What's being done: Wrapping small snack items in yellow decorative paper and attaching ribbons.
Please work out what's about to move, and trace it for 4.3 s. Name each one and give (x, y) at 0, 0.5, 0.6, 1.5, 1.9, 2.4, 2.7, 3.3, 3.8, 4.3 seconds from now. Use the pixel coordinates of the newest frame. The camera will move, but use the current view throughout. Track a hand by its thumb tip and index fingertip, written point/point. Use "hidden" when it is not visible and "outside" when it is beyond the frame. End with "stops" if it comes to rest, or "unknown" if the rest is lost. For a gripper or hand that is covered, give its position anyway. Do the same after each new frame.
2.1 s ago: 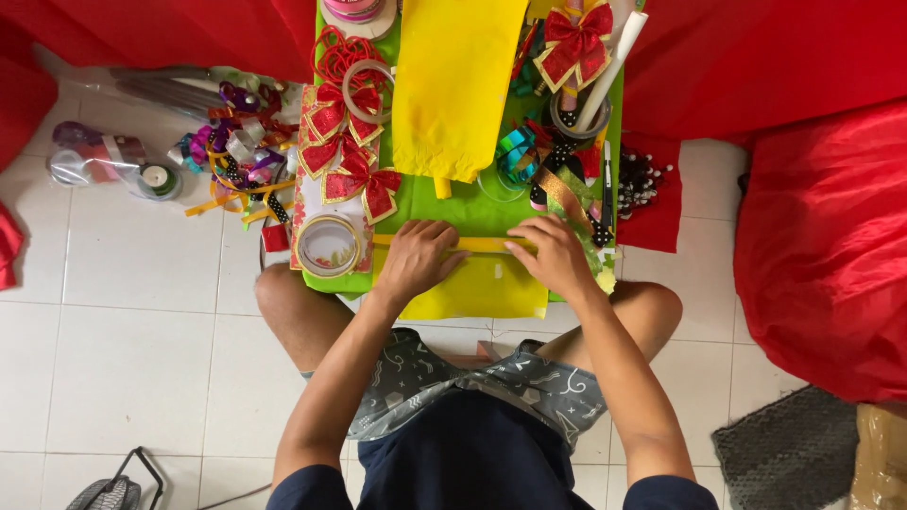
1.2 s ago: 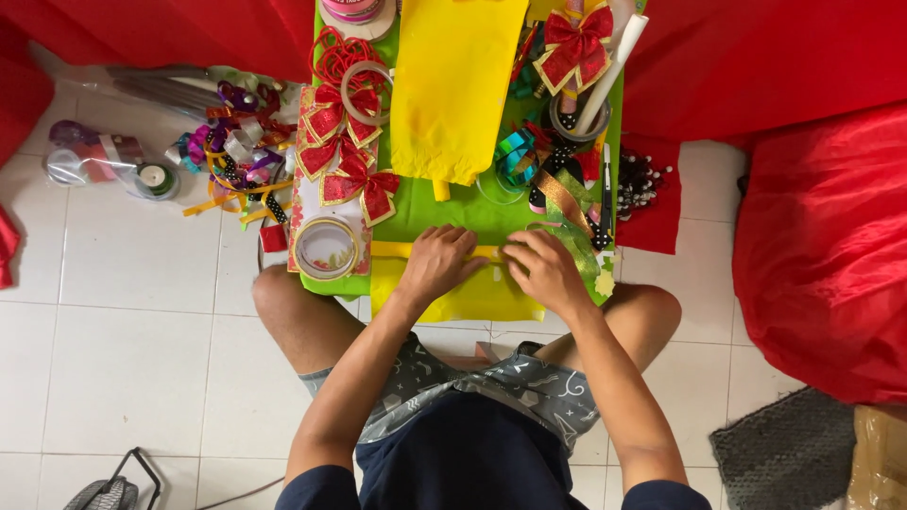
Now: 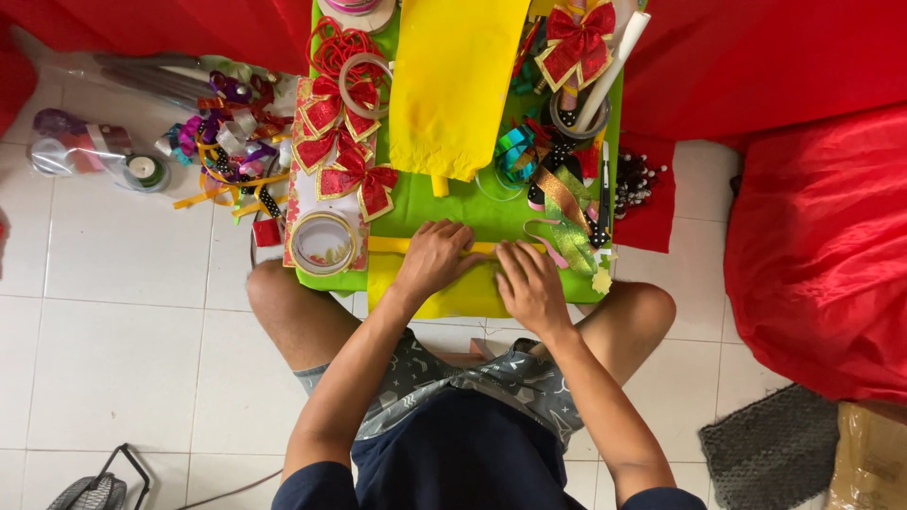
left hand: (483, 259)/(462, 250) (445, 255)/(446, 242) (437, 255)/(440, 238) (429, 250)/(434, 238) (428, 254)/(434, 241) (453, 258)/(443, 242) (451, 255)/(442, 246) (452, 253)/(443, 254) (452, 261)/(445, 254) (452, 263)/(447, 255)
right hand: (498, 271)/(492, 248) (511, 259)/(500, 235) (512, 258)/(499, 232) (520, 248)/(506, 228) (515, 248)/(516, 240) (513, 246)/(504, 235) (517, 249)/(507, 237) (519, 254)/(511, 249) (516, 260)/(510, 251) (516, 263)/(510, 255)

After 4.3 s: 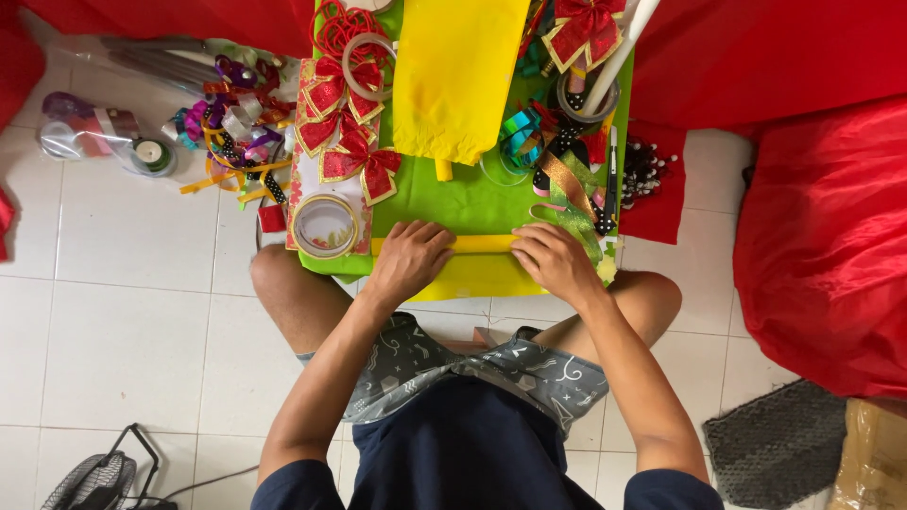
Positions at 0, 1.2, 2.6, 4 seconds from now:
left hand: (454, 251)/(448, 243) (447, 256)/(454, 243) (471, 294)/(469, 249) (465, 259)/(472, 244)
right hand: (518, 252)/(512, 244) (516, 258)/(507, 242) (483, 290)/(489, 252) (489, 277)/(474, 274)

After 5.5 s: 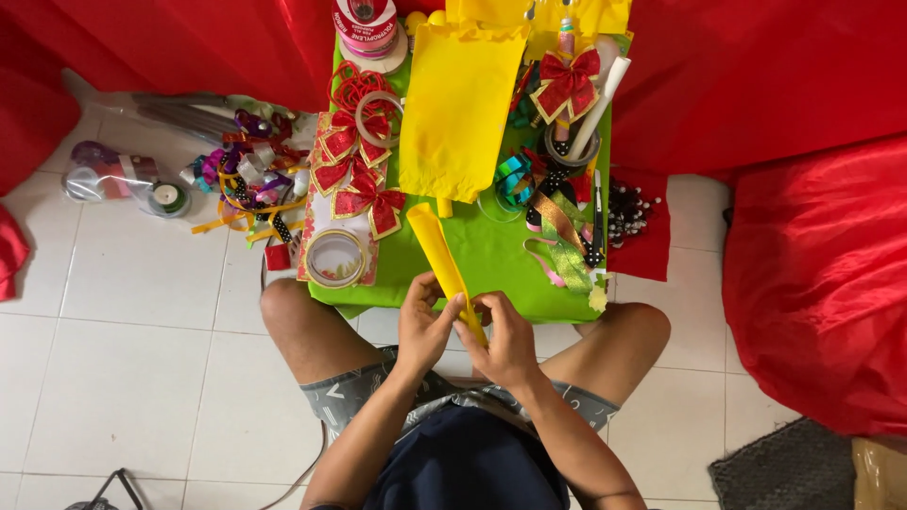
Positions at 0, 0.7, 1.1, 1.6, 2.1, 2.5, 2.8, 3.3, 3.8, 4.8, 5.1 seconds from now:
yellow wrapping sheet with tape tabs: (446, 272) (465, 297) (485, 286) (500, 290) (554, 298) (535, 311) (504, 316) (490, 302) (487, 293) (532, 360) (522, 352)
white tube: hidden hidden (442, 298) (438, 303) (421, 296) (416, 299) (412, 288) (412, 284) (407, 287) (386, 342) (398, 278)
left hand: (463, 297)/(449, 273) (456, 289)/(452, 278) (441, 296)/(451, 278) (463, 305)/(459, 290) (430, 294)/(434, 270) (454, 303)/(440, 298) (460, 309)/(433, 296) (455, 311)/(432, 300) (450, 310)/(428, 300) (438, 346)/(417, 363) (445, 303)/(421, 307)
right hand: (454, 320)/(470, 302) (491, 301)/(486, 314) (538, 301)/(533, 316) (564, 297)/(556, 306) (632, 299)/(624, 295) (607, 311)/(599, 275) (580, 305)/(564, 281) (526, 303)/(533, 263) (527, 309)/(529, 289) (573, 347)/(582, 362) (548, 308)/(559, 303)

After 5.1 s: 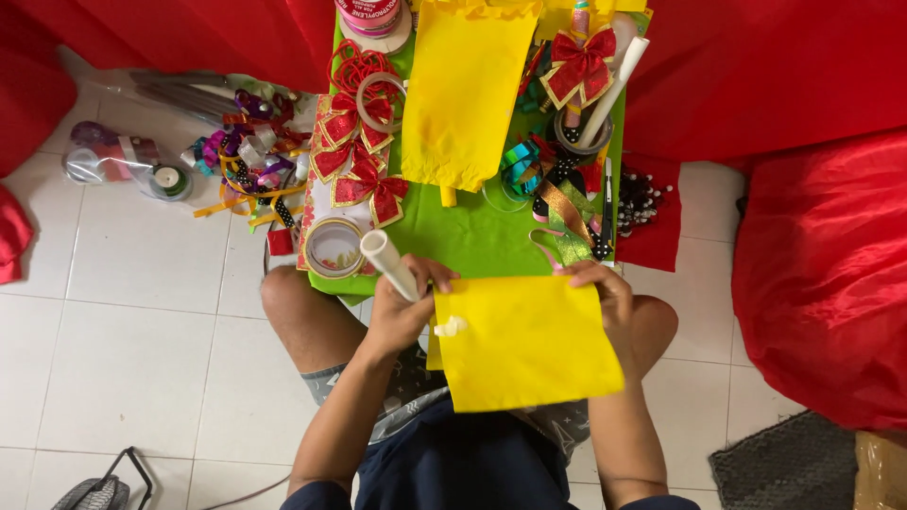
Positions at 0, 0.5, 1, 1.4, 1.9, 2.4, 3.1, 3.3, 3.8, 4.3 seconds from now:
yellow wrapping sheet with tape tabs: (524, 341) (555, 289) (558, 292) (539, 281) (536, 283) (531, 287) (493, 290) (365, 216) (224, 111) (235, 147)
white tube: (398, 273) (428, 253) (428, 248) (429, 231) stops
left hand: (446, 291)/(421, 294) (433, 269)/(431, 248) (451, 250)/(457, 229) (450, 281)/(462, 246) (447, 275)/(459, 251) (470, 293)/(469, 274) (447, 286)/(436, 271) (296, 223)/(265, 202) (194, 148)/(161, 172) (347, 159)/(346, 137)
right hand: (552, 297)/(563, 292) (598, 283)/(611, 283) (612, 286)/(623, 281) (583, 269)/(594, 263) (583, 269)/(591, 269) (578, 270)/(584, 274) (581, 281)/(592, 257) (600, 282)/(613, 253) (599, 280)/(614, 254) (573, 257)/(579, 239)

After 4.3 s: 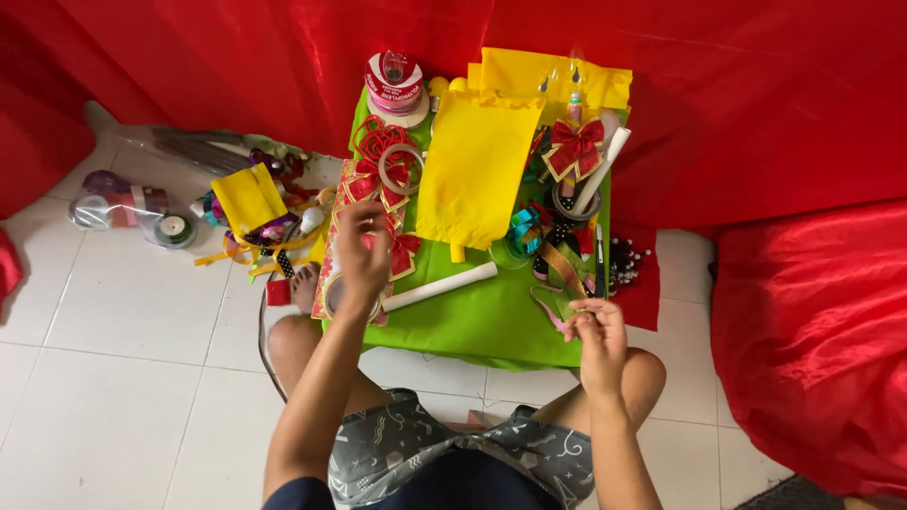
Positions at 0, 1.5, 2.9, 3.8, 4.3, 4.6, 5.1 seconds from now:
yellow wrapping sheet with crinkled ends: (475, 169) (527, 175) (498, 375) (463, 326) (463, 337) (466, 340) (492, 339)
left hand: (380, 224)/(382, 206) (509, 136)/(515, 118) (502, 391)/(499, 392) (442, 361)/(437, 354) (445, 364)/(440, 359) (452, 368)/(448, 363) (531, 400)/(525, 406)
right hand: (580, 319)/(585, 302) (516, 320)/(520, 300) (522, 393)/(514, 397) (601, 363)/(605, 361) (595, 357)/(606, 332) (595, 346)/(620, 319) (570, 398)/(521, 342)

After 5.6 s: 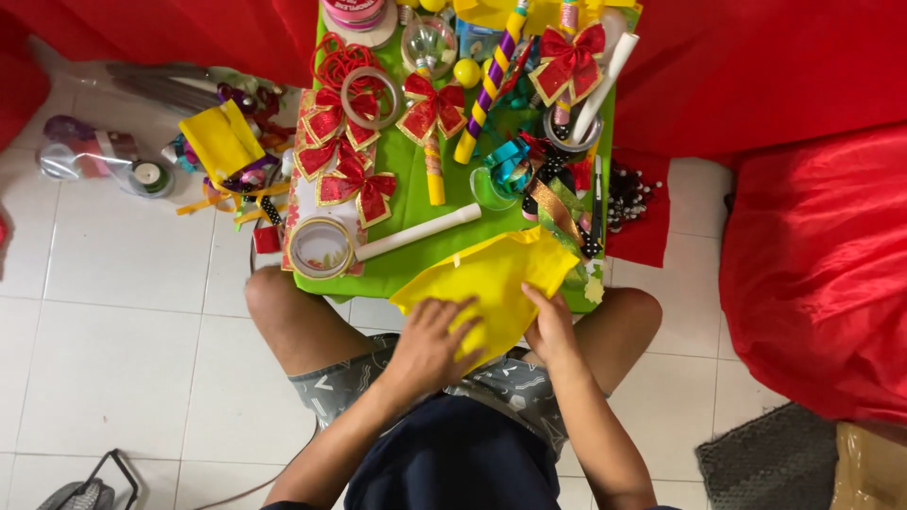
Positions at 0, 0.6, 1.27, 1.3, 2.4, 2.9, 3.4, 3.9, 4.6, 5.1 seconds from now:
yellow wrapping sheet with crinkled ends: (486, 290) (497, 297) (492, 304) (493, 306) (461, 293) (489, 283) (485, 328) (484, 288) (473, 275) (467, 286)
left hand: (482, 347)/(481, 317) (455, 286)/(457, 288) (477, 303)/(476, 311) (478, 303)/(476, 311) (394, 284)/(396, 280) (441, 308)/(444, 304) (425, 299)/(426, 298) (414, 310)/(412, 312) (410, 316)/(405, 259) (415, 312)/(410, 279)
right hand: (527, 287)/(529, 276) (501, 299)/(539, 289) (513, 294)/(511, 298) (519, 292)/(515, 297) (579, 310)/(587, 305) (514, 294)/(517, 281) (527, 296)/(508, 280) (520, 240)/(519, 227) (540, 228)/(531, 204) (460, 218)/(447, 214)

